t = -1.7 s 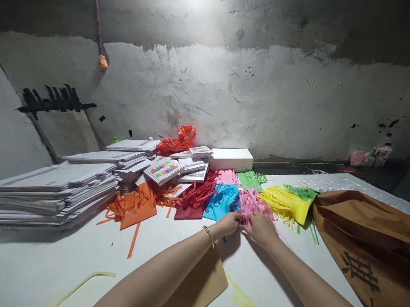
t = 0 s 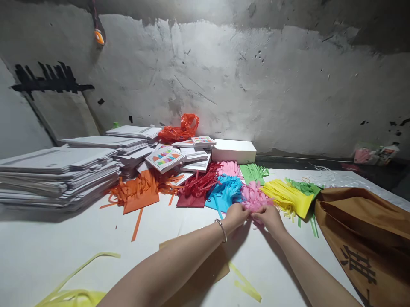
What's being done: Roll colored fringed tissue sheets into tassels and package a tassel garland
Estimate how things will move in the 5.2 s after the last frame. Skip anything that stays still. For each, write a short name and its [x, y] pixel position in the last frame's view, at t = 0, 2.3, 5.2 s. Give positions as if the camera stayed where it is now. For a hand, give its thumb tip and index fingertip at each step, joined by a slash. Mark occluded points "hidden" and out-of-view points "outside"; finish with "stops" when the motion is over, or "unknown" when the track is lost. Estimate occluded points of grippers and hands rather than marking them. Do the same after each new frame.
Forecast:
left hand: [251, 211]/[248, 210] [265, 209]/[262, 203] unknown

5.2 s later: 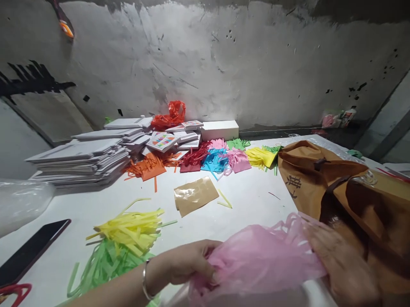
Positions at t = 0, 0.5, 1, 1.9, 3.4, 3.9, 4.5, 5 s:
pink fringed tissue sheet (tassel): [263, 258] [235, 255] [235, 257] [228, 253] [224, 256] [221, 255] [223, 256] [227, 254]
pink fringed tissue sheet: [263, 264] [230, 255] [226, 247] [209, 251] stops
left hand: [216, 288]/[231, 269] [218, 305]/[235, 270] [216, 282]/[229, 276] [213, 248]/[212, 255] [208, 262]/[215, 265] [211, 248]/[210, 257] [213, 259]/[214, 264] [210, 250]/[212, 254]
right hand: [320, 252]/[303, 232] [281, 270]/[263, 255] [261, 295]/[250, 280] [243, 244]/[241, 251] [241, 262]/[235, 268] [237, 258]/[227, 262] [240, 254]/[233, 264] [243, 242]/[240, 248]

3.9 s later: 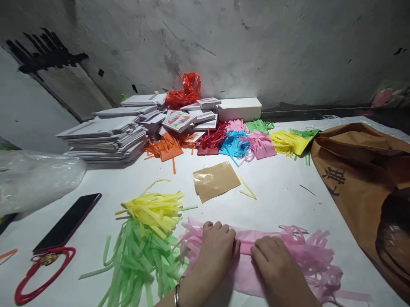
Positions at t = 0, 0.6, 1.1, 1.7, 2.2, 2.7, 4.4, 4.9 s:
pink fringed tissue sheet (tassel): [246, 247] [249, 249] [253, 247] [247, 245] [252, 246] [254, 238] outside outside
left hand: [234, 237]/[233, 246] [237, 249]/[238, 255] [233, 239]/[234, 243] [242, 247]/[244, 250] [239, 244]/[242, 251] [247, 244]/[246, 254] outside outside
right hand: [266, 255]/[254, 258] [269, 251]/[261, 260] [271, 238]/[267, 244] [252, 246]/[251, 259] [268, 239]/[265, 246] [264, 237]/[263, 243] unknown

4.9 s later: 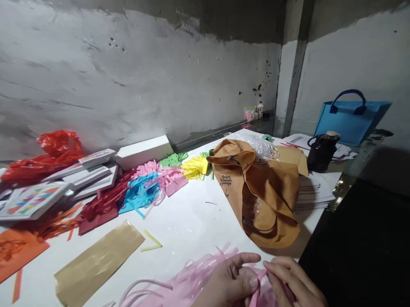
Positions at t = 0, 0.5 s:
left hand: [256, 281]/[257, 259] [252, 302]/[251, 266]

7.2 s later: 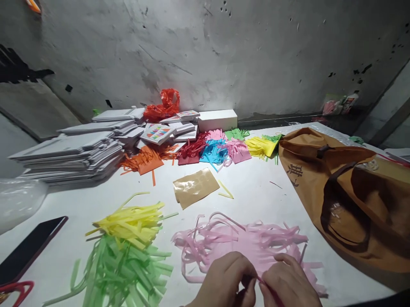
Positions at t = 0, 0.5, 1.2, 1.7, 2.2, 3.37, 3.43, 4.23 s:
pink fringed tissue sheet (tassel): [259, 282] [214, 255] [126, 231] stops
pink fringed tissue sheet: [245, 247] [245, 247] [237, 251] [233, 255] [235, 255] [230, 256] [230, 255] [223, 252]
left hand: [243, 277]/[252, 282] [150, 237]/[147, 238] [228, 268]/[228, 234] [218, 286]/[224, 263] [218, 261]/[220, 269] [217, 268]/[222, 270] [212, 265]/[218, 268] [219, 257]/[215, 248]

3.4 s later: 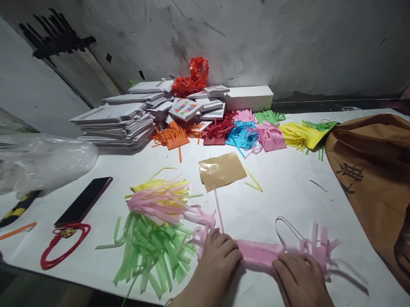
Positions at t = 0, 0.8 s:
pink fringed tissue sheet: [258, 254] [251, 248]
left hand: [236, 255]/[243, 261] [244, 249]/[240, 239]
right hand: [283, 269]/[271, 267] [268, 257]/[257, 260]

